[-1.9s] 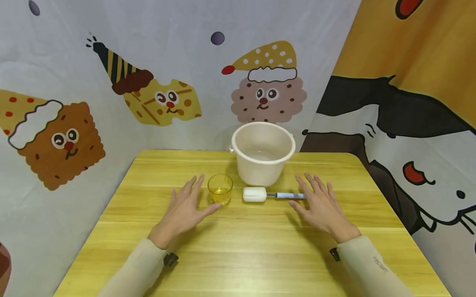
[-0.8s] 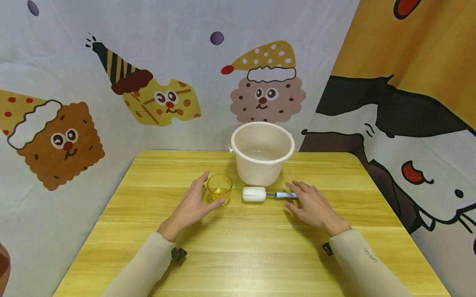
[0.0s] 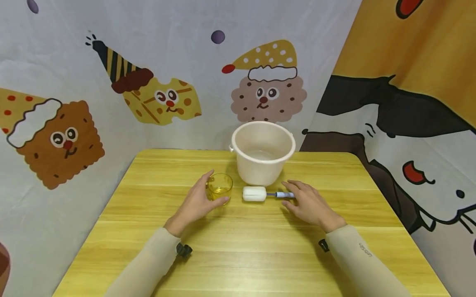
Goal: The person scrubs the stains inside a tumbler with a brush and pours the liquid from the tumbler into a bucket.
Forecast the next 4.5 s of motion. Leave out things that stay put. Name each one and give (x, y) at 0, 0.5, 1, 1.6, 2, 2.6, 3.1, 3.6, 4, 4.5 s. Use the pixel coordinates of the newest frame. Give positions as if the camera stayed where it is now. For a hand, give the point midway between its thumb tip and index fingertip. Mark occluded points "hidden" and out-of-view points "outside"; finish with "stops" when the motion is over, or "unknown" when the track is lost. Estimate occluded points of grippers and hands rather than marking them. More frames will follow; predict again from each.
yellow transparent tumbler: (220, 188) (220, 188) (220, 188) (220, 188) (221, 189) (230, 197) stops
white sponge brush with blue handle: (281, 195) (281, 195) (281, 195) (281, 195) (281, 196) (284, 195) (286, 192) (286, 190) (285, 186) (284, 185)
left hand: (221, 184) (222, 184) (222, 184) (223, 185) (225, 188) (234, 196) stops

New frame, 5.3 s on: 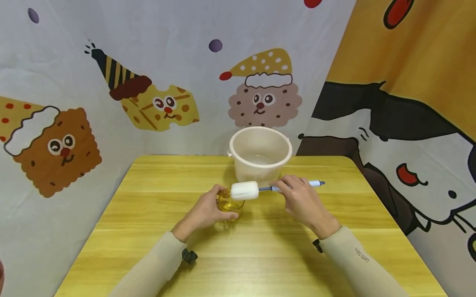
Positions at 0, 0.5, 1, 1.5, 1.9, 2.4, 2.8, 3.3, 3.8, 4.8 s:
white sponge brush with blue handle: (278, 188) (274, 187) (268, 184) (259, 182) (254, 182) (251, 183) (250, 183) (250, 182) stops
right hand: (279, 188) (276, 187) (268, 184) (258, 185) (254, 186) (251, 190) (248, 191) stops

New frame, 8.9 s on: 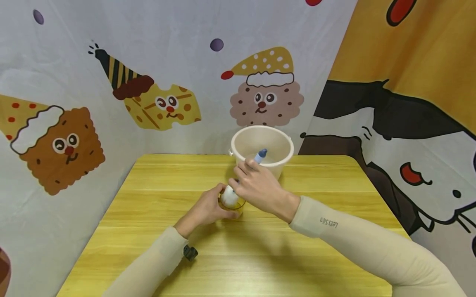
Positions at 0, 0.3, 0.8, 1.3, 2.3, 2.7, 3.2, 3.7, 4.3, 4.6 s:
white sponge brush with blue handle: (245, 176) (245, 176) (244, 176) (244, 176) (252, 177) (253, 181) (251, 182) (248, 182) stops
right hand: (241, 182) (243, 182) (242, 183) (242, 184) (250, 185) (252, 188) (247, 188) (242, 187) stops

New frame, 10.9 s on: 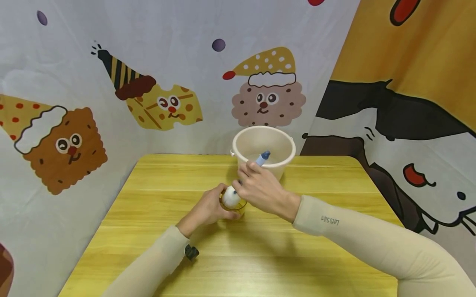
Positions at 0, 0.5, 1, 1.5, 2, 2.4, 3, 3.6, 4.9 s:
right hand: (245, 183) (247, 183) (249, 185) (251, 186) (248, 190) (245, 192) (241, 194) (240, 194) (250, 190)

